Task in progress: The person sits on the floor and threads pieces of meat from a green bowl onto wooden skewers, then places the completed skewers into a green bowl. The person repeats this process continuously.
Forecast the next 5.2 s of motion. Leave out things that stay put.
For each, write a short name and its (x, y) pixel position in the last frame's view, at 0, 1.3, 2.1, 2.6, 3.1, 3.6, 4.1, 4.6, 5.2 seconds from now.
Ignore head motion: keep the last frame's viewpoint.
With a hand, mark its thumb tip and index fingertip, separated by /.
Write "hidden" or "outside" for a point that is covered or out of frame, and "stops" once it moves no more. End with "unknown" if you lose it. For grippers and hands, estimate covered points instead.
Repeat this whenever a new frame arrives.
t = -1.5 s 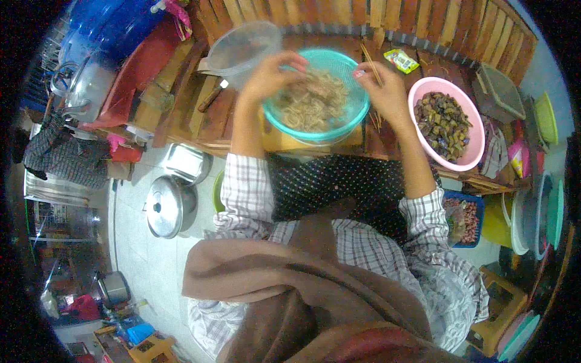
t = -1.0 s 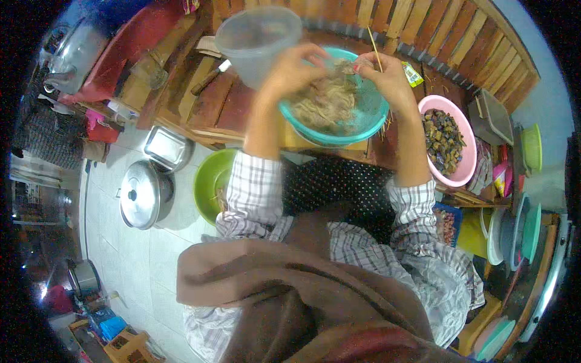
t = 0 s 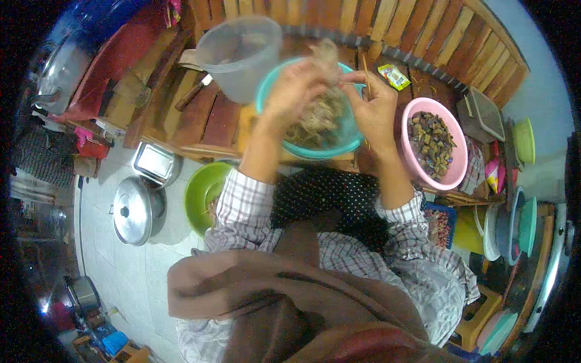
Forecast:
wooden skewer: (367, 74) (346, 86) (344, 82) (343, 89) (338, 81) (341, 85) (346, 89) (342, 88) (332, 65)
pale folded strip of meat: (327, 58) (312, 52) (332, 62) (329, 72) (324, 67) (328, 73) (337, 79) (318, 68) (346, 73)
left hand: (324, 69)/(331, 67) (306, 60)/(314, 57) (328, 68)/(333, 68) (320, 68)/(322, 61) (308, 66)/(312, 57) (318, 72)/(318, 63) (332, 80)/(334, 68) (318, 72)/(317, 62) (299, 61)/(303, 52)
right hand: (344, 85)/(345, 77) (346, 94)/(341, 80) (346, 93)/(340, 81) (347, 98)/(338, 90) (352, 95)/(344, 85) (355, 100)/(347, 87) (356, 104)/(350, 94) (360, 100)/(357, 98) (357, 84)/(358, 83)

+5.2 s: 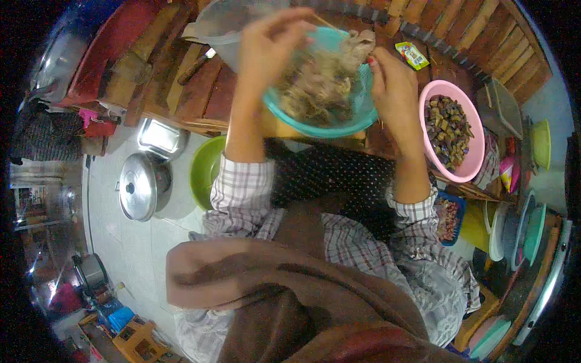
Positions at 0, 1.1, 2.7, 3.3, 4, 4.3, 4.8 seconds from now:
wooden skewer: (343, 35) (377, 28) (362, 18) (350, 5) (372, 9) (379, 9) (374, 12)
pale folded strip of meat: (359, 45) (381, 41) (363, 19) (357, 10) (380, 28) (384, 36) (382, 35)
brown chunk of meat: hidden (342, 62) (322, 53) (292, 44) (341, 34) (338, 37) (351, 48)
left hand: (304, 30)/(310, 20) (325, 57)/(343, 57) (323, 53)/(321, 51) (290, 29)/(294, 31) (319, 30)/(331, 19) (321, 48)/(334, 21) (326, 34)/(332, 32)
right hand: (370, 58)/(372, 57) (366, 57)/(359, 49) (338, 42)/(336, 38) (338, 26)/(337, 28) (364, 42)/(352, 36) (350, 54)/(355, 29) (370, 47)/(357, 45)

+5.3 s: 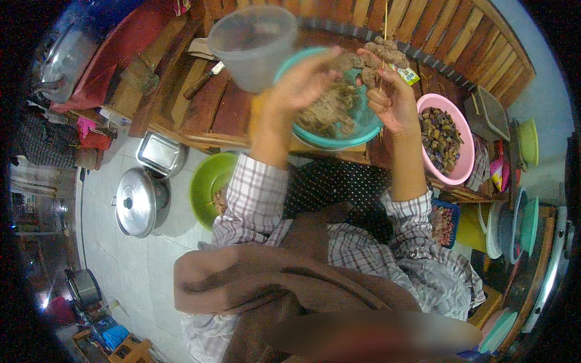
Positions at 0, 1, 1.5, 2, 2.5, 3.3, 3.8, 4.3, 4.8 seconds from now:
wooden skewer: (386, 38) (396, 45) (384, 44) (376, 49) (359, 82) (360, 82) (375, 48) (372, 39) (378, 81)
pale folded strip of meat: (388, 53) (394, 56) (385, 54) (384, 70) (377, 103) (374, 102) (377, 52) (375, 52) (391, 99)
brown chunk of meat: (360, 67) (358, 63) (348, 68) (330, 50) (307, 43) (319, 50) (336, 46) (335, 53) (315, 42)
left hand: (324, 52)/(342, 55) (348, 51)/(355, 46) (339, 50)/(353, 51) (324, 49)/(332, 35) (306, 55)/(302, 23) (312, 43)/(311, 34) (334, 54)/(332, 33) (345, 59)/(342, 47) (323, 45)/(318, 32)
right hand: (382, 68)/(363, 52) (367, 67)/(372, 55) (358, 75)/(365, 59) (375, 90)/(372, 79) (389, 117)/(381, 118) (379, 113)/(379, 111) (351, 72)/(354, 69) (358, 74)/(362, 67) (401, 111)/(394, 109)

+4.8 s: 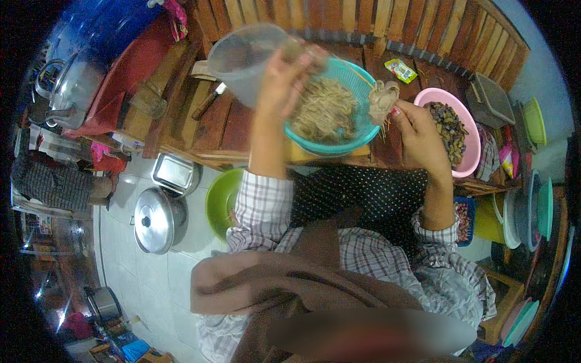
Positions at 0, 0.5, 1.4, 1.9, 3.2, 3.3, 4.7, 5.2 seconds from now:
wooden skewer: (368, 83) (361, 88) (358, 89) (359, 84) (352, 77) (352, 77) (347, 75) (338, 51)
pale folded strip of meat: (383, 99) (379, 103) (373, 100) (377, 95) (368, 89) (368, 89) (357, 84) (346, 54)
brown chunk of meat: (301, 54) (304, 57) (312, 65) (317, 64) (324, 63) (324, 62) (330, 64) (325, 34)
left hand: (309, 56)/(304, 44) (314, 63)/(307, 44) (315, 64)/(321, 59) (305, 57)/(320, 54) (308, 55)/(327, 48) (309, 54)/(327, 49) (307, 49)/(331, 45) (338, 65)/(350, 62)
right hand: (394, 110)/(388, 109) (395, 113)/(389, 113) (389, 111)/(385, 107) (394, 107)/(390, 99) (385, 102)/(381, 96) (385, 102)/(382, 97) (369, 91)/(369, 92) (359, 76)/(355, 73)

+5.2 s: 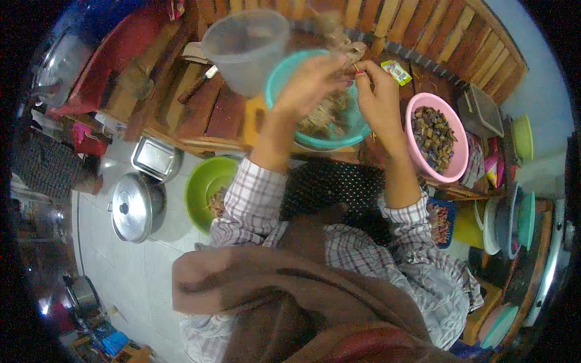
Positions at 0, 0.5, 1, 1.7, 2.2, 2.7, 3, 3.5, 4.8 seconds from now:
wooden skewer: (341, 45) (347, 48) (338, 62) (340, 64) (340, 62) (399, 86) (409, 93) (401, 87) (369, 80)
pale folded strip of meat: (350, 50) (354, 57) (350, 71) (352, 73) (349, 68) (401, 91) (408, 97) (402, 93) (380, 87)
brown chunk of meat: (330, 27) (336, 28) (324, 46) (325, 48) (324, 47) hidden hidden hidden (355, 70)
left hand: (340, 60)/(352, 58) (352, 62)/(353, 68) (306, 36)/(317, 35) (312, 43)/(317, 40) (311, 40)/(318, 35) (305, 80)/(297, 66) (296, 74)/(292, 60) (288, 88)/(285, 83) (307, 51)/(316, 49)
right hand: (359, 73)/(356, 69) (362, 74)/(359, 72) (362, 86)/(357, 96) (365, 83)/(361, 92) (365, 78)/(361, 84) (419, 94)/(418, 92) (428, 100)/(427, 100) (418, 100)/(422, 105) (393, 92)/(389, 100)

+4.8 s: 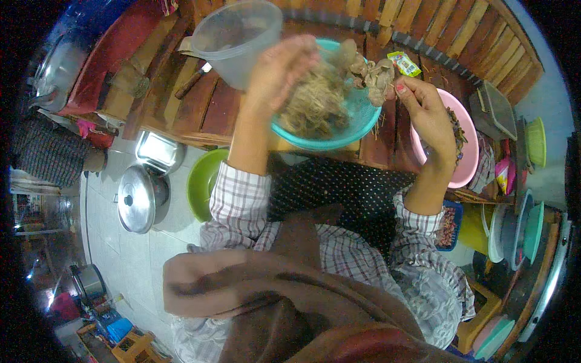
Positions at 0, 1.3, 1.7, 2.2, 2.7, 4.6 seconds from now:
wooden skewer: (368, 74) (367, 74) (368, 74) (355, 84) (334, 66) (228, 205)
pale folded strip of meat: (380, 81) (379, 82) (379, 83) (362, 85) (335, 72) (227, 206)
brown chunk of meat: (352, 62) (352, 63) (352, 63) (341, 84) hidden (234, 196)
left hand: (297, 42)/(309, 40) (307, 47)/(319, 43) (312, 50)/(325, 48) (304, 37)/(314, 38) (331, 54)/(332, 54) (211, 212)/(214, 211)
right hand: (395, 88)/(391, 95) (394, 88)/(390, 96) (393, 88)/(389, 96) (379, 82)/(384, 86) (342, 42)/(343, 38) (417, 146)/(415, 142)

